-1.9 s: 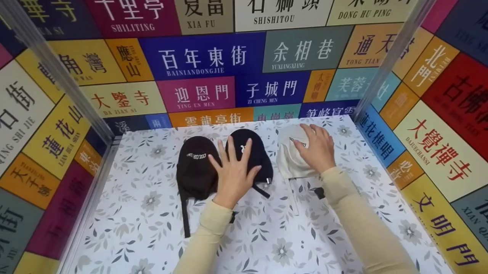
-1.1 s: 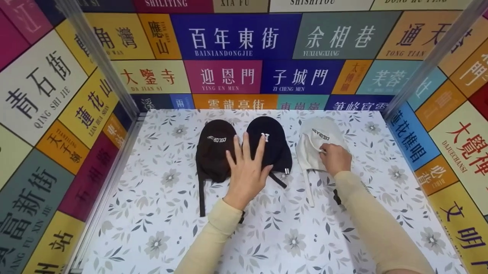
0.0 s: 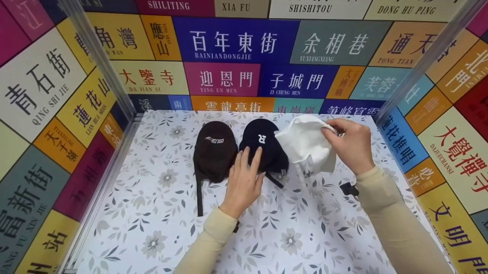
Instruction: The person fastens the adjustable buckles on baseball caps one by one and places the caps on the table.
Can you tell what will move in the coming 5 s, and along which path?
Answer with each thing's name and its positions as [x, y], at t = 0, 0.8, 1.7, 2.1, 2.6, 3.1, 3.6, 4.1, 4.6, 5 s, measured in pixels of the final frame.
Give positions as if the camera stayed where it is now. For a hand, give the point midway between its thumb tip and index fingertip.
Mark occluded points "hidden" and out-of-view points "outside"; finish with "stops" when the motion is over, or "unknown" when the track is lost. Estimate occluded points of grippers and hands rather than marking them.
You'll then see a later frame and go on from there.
white baseball cap: [308, 144] [287, 172] [284, 166] [282, 162] [278, 161] [277, 160] [279, 160] [280, 161] stops
left hand: [266, 157] [300, 195] [301, 187] [302, 184] [299, 185] [305, 184] [304, 183] [306, 188] [306, 169] [298, 161]
right hand: [327, 123] [295, 150] [303, 145] [298, 173] [297, 173] [301, 165] [303, 168] [309, 167] [316, 158] [317, 158]

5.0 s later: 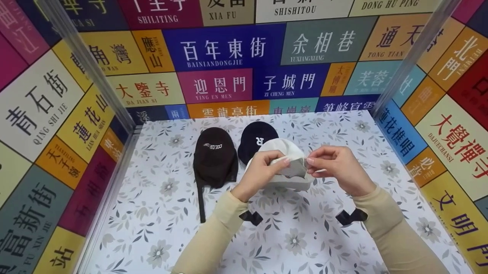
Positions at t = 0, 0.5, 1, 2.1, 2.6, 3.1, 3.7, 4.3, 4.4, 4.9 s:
left hand: [293, 160] [299, 157] [299, 159] [308, 159] [305, 158] stops

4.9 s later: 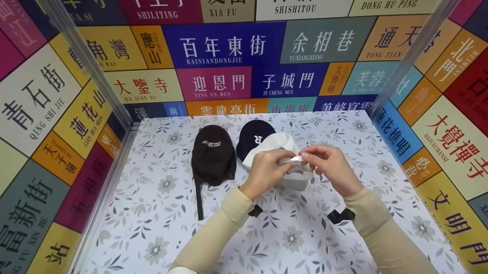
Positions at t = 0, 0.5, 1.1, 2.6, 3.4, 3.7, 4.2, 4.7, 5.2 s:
right hand: [306, 151] [302, 157] [304, 156] [305, 157] [309, 157] [310, 157] [307, 155] [305, 161] [307, 161]

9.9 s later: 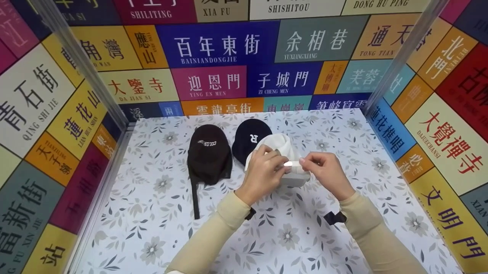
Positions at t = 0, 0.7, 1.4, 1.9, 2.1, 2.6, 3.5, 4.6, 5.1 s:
right hand: [307, 161] [298, 162] [300, 162] [298, 162] [294, 162] [290, 164] [289, 166] [289, 166] [295, 148]

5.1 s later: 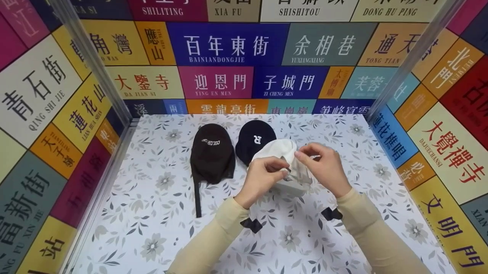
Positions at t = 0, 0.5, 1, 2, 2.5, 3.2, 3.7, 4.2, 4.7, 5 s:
white baseball cap: [281, 165] [281, 166] [281, 169] [291, 165] [291, 163] [294, 161] [295, 160] [296, 159] [298, 157] [299, 156]
right hand: [301, 150] [291, 137] [288, 146] [296, 145] [298, 143] [300, 140] [303, 139] [305, 138] [308, 137] [309, 137]

